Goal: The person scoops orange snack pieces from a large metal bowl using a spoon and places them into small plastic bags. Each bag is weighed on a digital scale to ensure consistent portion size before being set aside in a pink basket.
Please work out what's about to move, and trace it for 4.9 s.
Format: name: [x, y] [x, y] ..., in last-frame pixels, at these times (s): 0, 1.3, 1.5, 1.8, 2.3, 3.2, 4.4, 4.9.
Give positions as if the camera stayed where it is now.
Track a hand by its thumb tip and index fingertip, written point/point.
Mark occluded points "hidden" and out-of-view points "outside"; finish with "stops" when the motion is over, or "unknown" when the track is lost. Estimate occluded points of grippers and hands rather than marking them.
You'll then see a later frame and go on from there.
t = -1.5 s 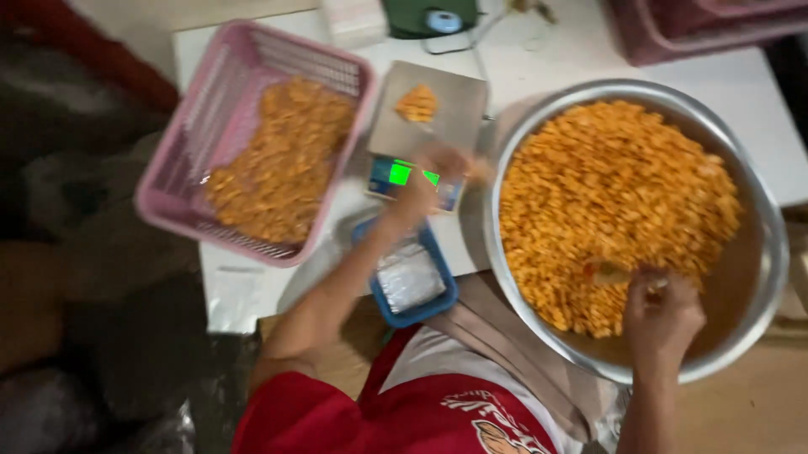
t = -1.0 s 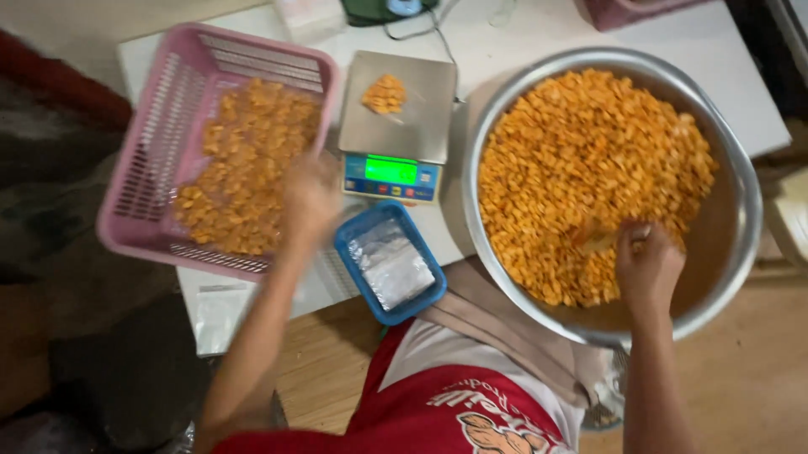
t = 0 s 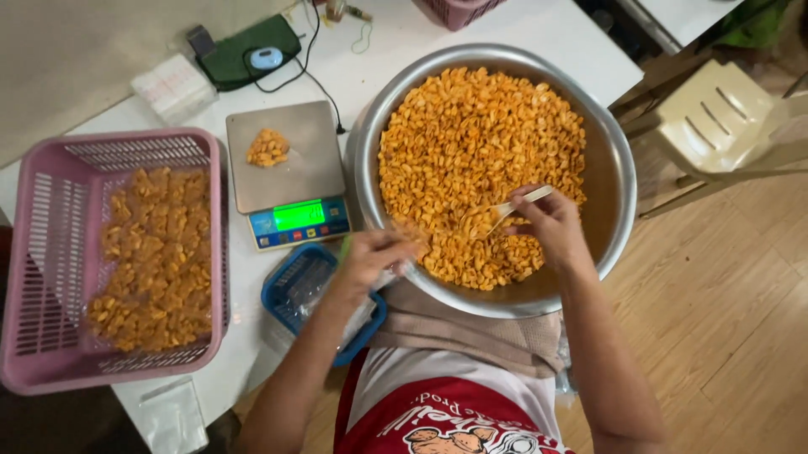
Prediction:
white plastic soup spoon: [508, 208] [474, 227] [511, 185] [496, 195] [511, 222] [481, 236] [486, 236] [496, 241]
small clear snack bag: [269, 149] [269, 149] [269, 149] [269, 149] [269, 149] [404, 215] [115, 253] hidden
small clear snack bag: [404, 245] [430, 225] [430, 227] [463, 220] [342, 125] [311, 130] stops
left hand: [410, 245]/[409, 242] [437, 226]/[437, 211] [443, 230]/[440, 211] [465, 234]/[461, 202] [355, 121]/[354, 122] [392, 213]/[392, 203] [159, 248]/[121, 246] [330, 294]/[320, 289]
right hand: [516, 200]/[517, 195] [477, 221]/[477, 220] [519, 181]/[517, 176] [505, 198]/[498, 194] [525, 215]/[519, 210] [490, 230]/[489, 223] [502, 225]/[499, 226] [502, 230]/[504, 235]

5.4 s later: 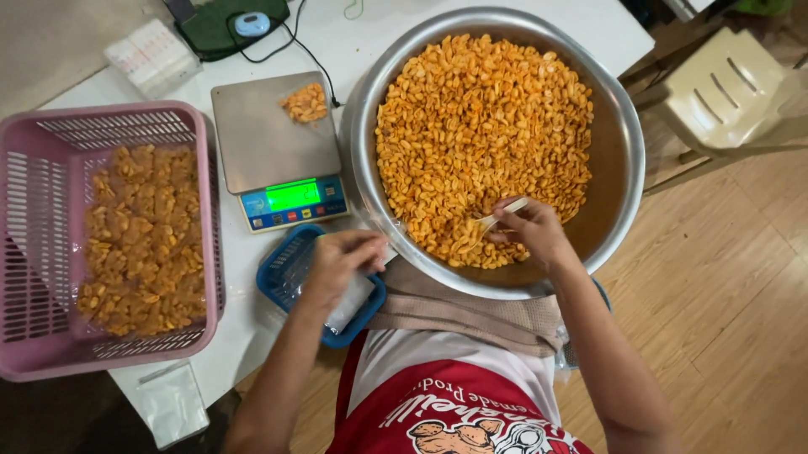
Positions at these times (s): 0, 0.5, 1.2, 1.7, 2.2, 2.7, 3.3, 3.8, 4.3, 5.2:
white plastic soup spoon: [496, 217] [490, 182] [542, 179] [510, 214] [515, 210] [524, 206] [525, 206] [524, 207] [512, 213] [479, 205]
small clear snack bag: [306, 103] [306, 103] [306, 103] [306, 103] [464, 209] [484, 218] [494, 221] [483, 235] [127, 129] hidden
small clear snack bag: [383, 250] [459, 210] [392, 149] [244, 111] stops
left hand: [380, 244]/[381, 240] [459, 224]/[454, 204] [399, 146]/[398, 143] [305, 116]/[306, 112] [458, 205]/[463, 178] [478, 223]/[487, 192] [484, 229]/[486, 201] [487, 206]/[488, 211] [131, 153]/[123, 116] [323, 272]/[315, 275]
right hand: [497, 213]/[497, 210] [502, 187]/[497, 183] [556, 169]/[560, 169] [522, 209]/[519, 206] [515, 207]/[516, 202] [518, 207]/[516, 203] [521, 209]/[518, 202] [518, 209]/[518, 203] [523, 204]/[524, 200] [480, 206]/[482, 204]

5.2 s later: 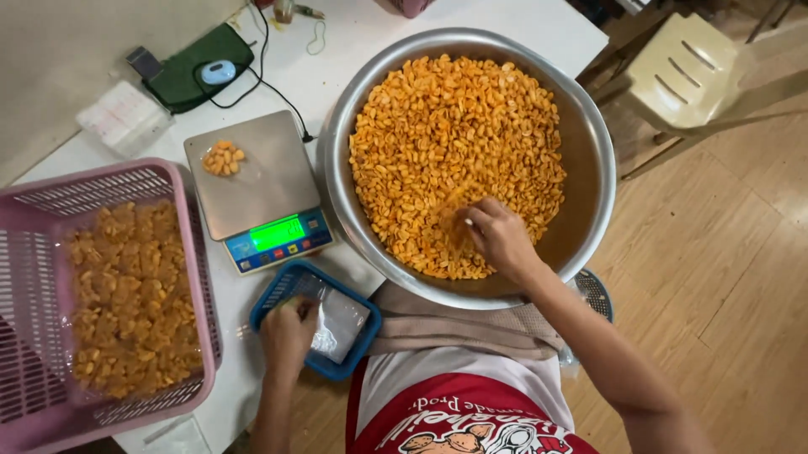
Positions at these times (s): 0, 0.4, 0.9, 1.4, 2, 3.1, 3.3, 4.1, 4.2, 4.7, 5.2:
white plastic soup spoon: [465, 221] [480, 222] [498, 198] [499, 190] [496, 214] [508, 212] [512, 218] [498, 221] [498, 222] [488, 228] [472, 230]
small clear snack bag: [223, 159] [223, 159] [223, 159] [223, 159] [223, 159] [411, 225] [426, 226] [435, 229] [436, 231] [436, 228] [422, 224]
small clear snack bag: [316, 303] [337, 293] [418, 240] [459, 225] [346, 156] [283, 156] stops
left hand: [321, 305]/[313, 309] [337, 287]/[332, 274] [425, 250]/[421, 237] [456, 243]/[454, 211] [355, 159]/[362, 162] [406, 236]/[402, 209] [423, 233]/[422, 213] [427, 234]/[435, 223] [428, 235]/[437, 223] [425, 234]/[434, 220] [411, 231]/[415, 217]
right hand: [466, 222]/[468, 220] [473, 226]/[470, 226] [502, 194]/[499, 189] [513, 189]/[511, 184] [507, 206]/[504, 201] [515, 205]/[516, 202] [517, 210]/[517, 209] [501, 219]/[497, 214] [501, 221]/[496, 214] [497, 225]/[492, 223] [481, 229]/[474, 225]

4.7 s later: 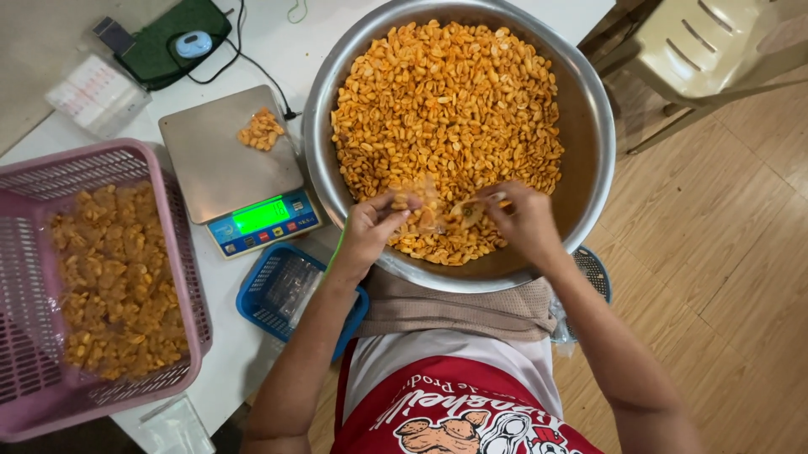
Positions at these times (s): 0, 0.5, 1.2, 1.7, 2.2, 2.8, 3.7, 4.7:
white plastic soup spoon: [477, 204] [461, 207] [571, 223] [672, 254] [537, 210] [458, 193] [448, 182] [490, 172]
small clear snack bag: [418, 206] [400, 202] [424, 213] [451, 256] [82, 348] [76, 361] stops
small clear snack bag: hidden hidden hidden hidden hidden [307, 289] [430, 202] [206, 153]
left hand: [409, 212]/[418, 198] [392, 210]/[397, 194] [415, 217]/[427, 209] [434, 222]/[449, 240] [103, 339]/[74, 359] [313, 286]/[307, 291] [428, 225]/[419, 197] [257, 147]/[256, 146]
right hand: [486, 201]/[482, 199] [470, 206]/[462, 202] [593, 219]/[590, 215] [688, 242]/[682, 237] [551, 206]/[546, 200] [458, 188]/[458, 189] [464, 190]/[455, 183] [502, 155]/[504, 159]

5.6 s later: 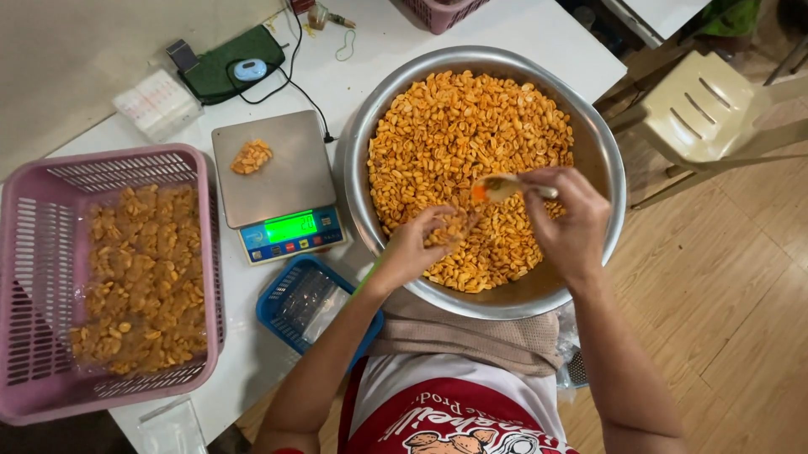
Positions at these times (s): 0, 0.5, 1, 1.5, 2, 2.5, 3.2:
white plastic soup spoon: [514, 187] [532, 168] [505, 159] [573, 176] [771, 325] [569, 249] [481, 233]
small clear snack bag: [452, 230] [440, 238] [442, 242] [447, 246] [431, 248] [126, 328] hidden
left hand: [451, 255]/[456, 214] [454, 254]/[449, 219] [450, 254]/[447, 222] [457, 257]/[456, 225] [428, 250]/[439, 248] [125, 320]/[105, 319] [312, 285]/[318, 280]
right hand: [530, 185]/[525, 182] [547, 161]/[545, 158] [522, 150]/[517, 151] [585, 170]/[587, 170] [807, 326]/[801, 329] [577, 244]/[577, 239] [481, 229]/[476, 231]

